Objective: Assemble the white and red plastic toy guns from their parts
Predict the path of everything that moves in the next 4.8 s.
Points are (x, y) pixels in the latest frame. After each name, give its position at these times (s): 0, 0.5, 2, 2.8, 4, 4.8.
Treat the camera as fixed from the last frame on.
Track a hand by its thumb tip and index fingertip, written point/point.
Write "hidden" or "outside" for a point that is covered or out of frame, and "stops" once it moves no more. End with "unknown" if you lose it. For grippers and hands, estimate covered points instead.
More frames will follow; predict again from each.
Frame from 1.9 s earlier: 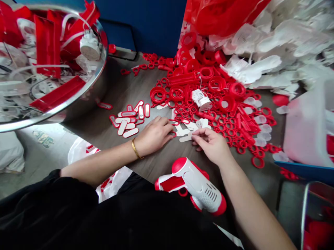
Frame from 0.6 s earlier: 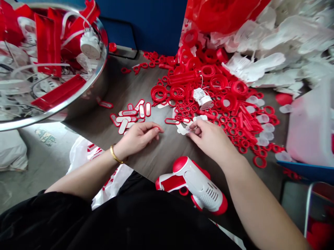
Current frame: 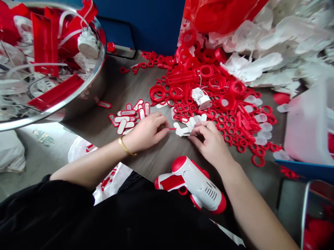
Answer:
white oval label: (184, 131) (185, 137) (188, 138) (173, 131) (129, 131) (129, 131)
red oval frame: (170, 128) (166, 126) (185, 139) hidden hidden (155, 153)
white oval label with red rim: hidden hidden hidden (187, 130) (197, 142) (188, 129)
left hand: (169, 129)/(168, 131) (167, 133)/(163, 130) (190, 140)/(194, 144) (180, 131)/(181, 136) (185, 125)/(185, 126) (184, 132)/(182, 133)
right hand: (191, 136)/(192, 135) (190, 136)/(188, 131) (192, 139)/(192, 141) (190, 135)/(194, 135) (202, 140)/(201, 137) (192, 128)/(193, 128)

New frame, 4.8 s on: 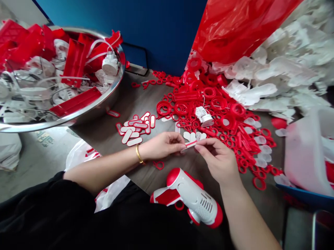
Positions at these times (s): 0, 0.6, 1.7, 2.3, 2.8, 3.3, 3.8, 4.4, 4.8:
white oval label with red rim: (190, 144) (189, 146) (170, 138) hidden hidden hidden hidden hidden hidden
white oval label with red rim: hidden hidden hidden hidden (185, 148) (186, 149) (194, 154) (189, 150) (196, 155)
left hand: (187, 148)/(185, 148) (189, 150)/(186, 153) (173, 136)/(176, 138) (154, 128)/(157, 122) (178, 144)/(174, 144) (182, 142)/(179, 142) (198, 152)/(199, 156) (191, 150)/(196, 148) (201, 159)/(202, 166)
right hand: (195, 145)/(196, 144) (201, 156)/(201, 157) (186, 156)/(185, 157) (202, 120)/(201, 112) (192, 142)/(195, 138) (196, 146)/(194, 146) (194, 151)/(200, 154) (196, 147)/(195, 145) (200, 153)/(200, 154)

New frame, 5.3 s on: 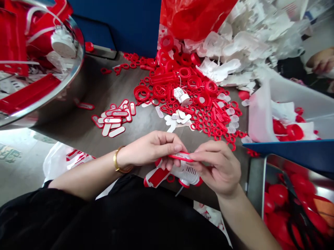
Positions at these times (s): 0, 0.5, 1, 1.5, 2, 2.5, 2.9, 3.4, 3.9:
white and red toy gun: (178, 171) (174, 167) (168, 171) (166, 166) (168, 165) (169, 164) (170, 165) (171, 166) (154, 156)
white oval label with red rim: (182, 157) (179, 164) (176, 152) (172, 168) (174, 170) (175, 170) (174, 170) (175, 170) (162, 149)
left hand: (188, 150)/(186, 156) (175, 175)/(173, 149) (174, 156)/(170, 158) (172, 175)/(174, 151) (171, 169)/(175, 154) (171, 170)/(174, 154) (172, 172)/(175, 154) (172, 171)/(175, 153) (157, 165)/(162, 168)
right hand: (188, 161)/(188, 157) (186, 166)/(186, 168) (180, 157)/(180, 152) (180, 162)/(181, 167) (177, 169)/(179, 169) (179, 175)/(182, 172) (182, 175)/(184, 171) (181, 171)/(183, 162) (162, 175)/(163, 145)

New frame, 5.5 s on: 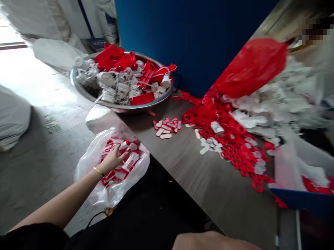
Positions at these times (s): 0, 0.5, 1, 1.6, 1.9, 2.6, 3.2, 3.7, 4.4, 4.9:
red battery holder: (207, 116) (207, 116) (220, 115) (227, 172) (212, 177) hidden hidden hidden hidden hidden
white wired motor unit: (217, 128) (217, 128) (217, 128) (222, 171) hidden hidden hidden hidden hidden hidden
white gun shell half: (247, 119) (247, 119) (248, 119) (249, 144) (219, 179) stops
white gun shell half with loop handle: hidden hidden hidden hidden hidden hidden (239, 94) (219, 110) stops
white vented gun shell half: hidden hidden hidden hidden hidden hidden hidden hidden (246, 110) (258, 117)
red plastic bag: (253, 68) (253, 68) (253, 68) (253, 68) (253, 68) (253, 68) (253, 68) (255, 63) (257, 55) (255, 66)
left hand: (132, 152)/(125, 146) (204, 133)/(206, 132) (221, 117)/(216, 113) (224, 172)/(233, 165) (202, 170)/(212, 158) (257, 110)/(261, 104) (235, 87)/(235, 85) unknown

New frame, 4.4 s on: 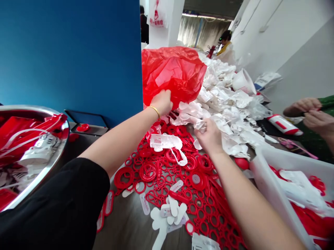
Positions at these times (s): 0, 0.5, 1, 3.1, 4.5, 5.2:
white vented gun shell half: (199, 126) (212, 139) hidden (164, 210) stops
white vented gun shell half: hidden hidden hidden hidden outside (129, 155)
white gun shell half: hidden hidden hidden hidden (220, 184) (219, 195)
red plastic bag: (172, 75) (175, 91) stops
left hand: (169, 106)/(169, 101) (176, 117)/(174, 113) unknown
right hand: (195, 129)/(197, 125) (252, 161)/(259, 165) (245, 210)/(246, 208) (228, 148)/(230, 144) (224, 166)/(225, 161) unknown

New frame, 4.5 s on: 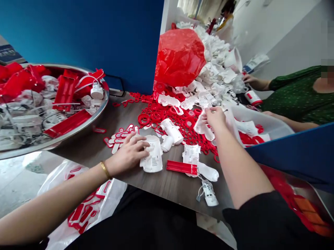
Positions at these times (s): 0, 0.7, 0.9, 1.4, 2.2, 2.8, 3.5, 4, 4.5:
red battery holder: (182, 167) (220, 158) (269, 166) (253, 204) (176, 172) (169, 176) stops
white wired motor unit: (209, 193) (206, 188) (215, 181) hidden hidden (180, 145) (172, 144) (176, 145) (175, 137)
white gun shell half: (196, 160) (196, 160) (196, 160) (178, 165) (175, 166) stops
white vented gun shell half: (153, 153) (146, 105) stops
left hand: (142, 154)/(148, 158) (174, 142)/(175, 139) (194, 183)/(194, 176) (189, 143)/(190, 153) (174, 142)/(166, 136) (180, 148)/(180, 139) (172, 144)/(172, 139) (175, 148)/(175, 141) (179, 143)/(174, 135)
right hand: (206, 106)/(208, 105) (221, 166)/(216, 165) (273, 174)/(250, 171) (237, 185)/(244, 169) (174, 160)/(174, 155) (176, 163)/(178, 165) (178, 163)/(181, 165) (182, 154)/(182, 141) (178, 154)/(175, 151)

